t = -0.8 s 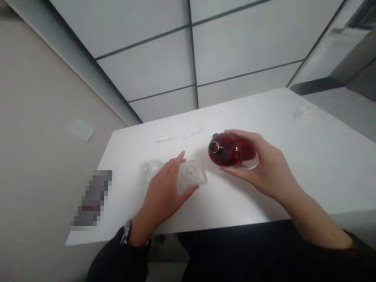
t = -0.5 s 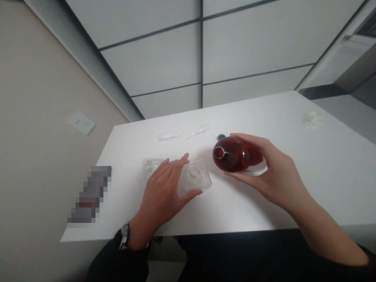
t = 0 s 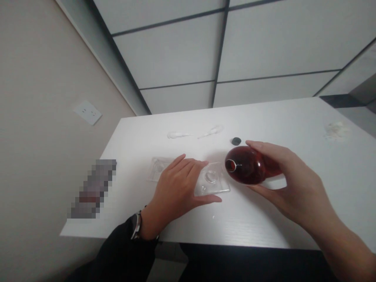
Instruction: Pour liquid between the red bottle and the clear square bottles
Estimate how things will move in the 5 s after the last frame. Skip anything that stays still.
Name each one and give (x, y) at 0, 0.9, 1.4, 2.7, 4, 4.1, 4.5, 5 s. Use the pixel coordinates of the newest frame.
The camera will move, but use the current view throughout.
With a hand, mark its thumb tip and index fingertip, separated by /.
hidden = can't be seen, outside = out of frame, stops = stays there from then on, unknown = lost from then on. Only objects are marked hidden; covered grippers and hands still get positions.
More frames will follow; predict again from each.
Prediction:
red bottle: (251, 165) (244, 165) (245, 165) (252, 163) (250, 162) (250, 162) (249, 162) (252, 161)
right hand: (244, 174)/(249, 145) (246, 171)/(235, 148) (249, 170)/(234, 151) (254, 172)/(235, 154) (247, 171)/(232, 154) (248, 170)/(233, 153) (246, 172)/(232, 154) (248, 169)/(231, 155)

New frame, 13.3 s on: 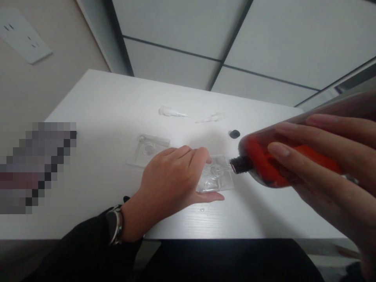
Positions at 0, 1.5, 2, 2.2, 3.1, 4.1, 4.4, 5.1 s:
red bottle: hidden hidden hidden hidden (319, 187) (282, 184) (283, 178) (270, 168)
clear square bottle: (216, 174) (219, 175) (220, 175) (219, 176) (196, 157) stops
clear square bottle: (147, 150) (147, 150) (147, 150) (147, 150) (148, 157) (174, 168) (179, 169) (173, 159)
left hand: (215, 195)/(200, 164) (218, 197)/(200, 166) (217, 198)/(200, 166) (219, 198)/(201, 165) (168, 179)/(159, 127) (184, 174)/(187, 153) (198, 174)/(199, 154) unknown

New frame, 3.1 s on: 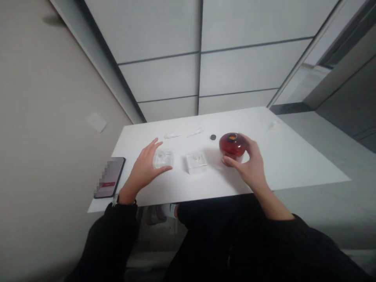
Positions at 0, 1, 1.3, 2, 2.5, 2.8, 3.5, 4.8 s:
red bottle: (233, 148) (231, 155) (233, 152) (227, 149) (212, 146) stops
black bottle cap: (213, 137) hidden hidden hidden hidden (212, 136) (226, 125) (216, 133)
clear square bottle: (164, 160) (179, 163) (181, 164) (177, 159) (175, 156) stops
left hand: (174, 167)/(166, 144) (183, 164)/(183, 153) (191, 163)/(190, 153) unknown
right hand: (223, 156)/(239, 134) (221, 157)/(230, 140) (222, 155)/(233, 138) (218, 154)/(226, 139) (218, 134)/(219, 130) (209, 139)/(208, 134) (226, 133)/(228, 126) (210, 139)/(212, 132)

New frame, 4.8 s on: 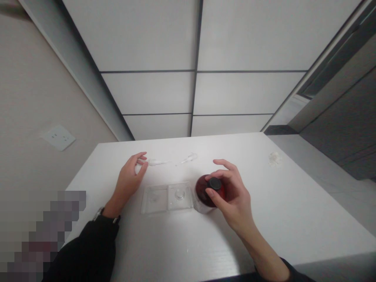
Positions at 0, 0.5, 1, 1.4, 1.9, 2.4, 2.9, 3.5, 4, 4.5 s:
right hand: (205, 187)/(209, 178) (212, 193)/(207, 183) (221, 186)/(207, 188) (217, 186)/(207, 185) (207, 186)/(212, 181) (219, 188)/(207, 183) (206, 189)/(219, 179) (215, 190)/(217, 175) (211, 189)/(213, 181) (214, 187)/(206, 183)

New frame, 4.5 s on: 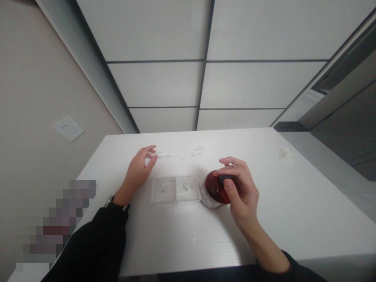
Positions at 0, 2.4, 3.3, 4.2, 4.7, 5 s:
clear tapered stopper: (163, 155) (149, 146) (144, 159) (146, 171) (156, 182) (156, 181)
clear tapered stopper: (195, 152) (195, 152) (207, 130) (194, 160) (190, 174) (188, 181)
left hand: (156, 156)/(156, 148) (145, 151)/(145, 143) (127, 155)/(136, 147) (141, 171)/(149, 163) (158, 190)/(163, 188) (161, 190)/(170, 170)
right hand: (225, 179)/(216, 175) (237, 129)/(234, 127) (205, 132)/(205, 133) (189, 166)/(195, 161) unknown

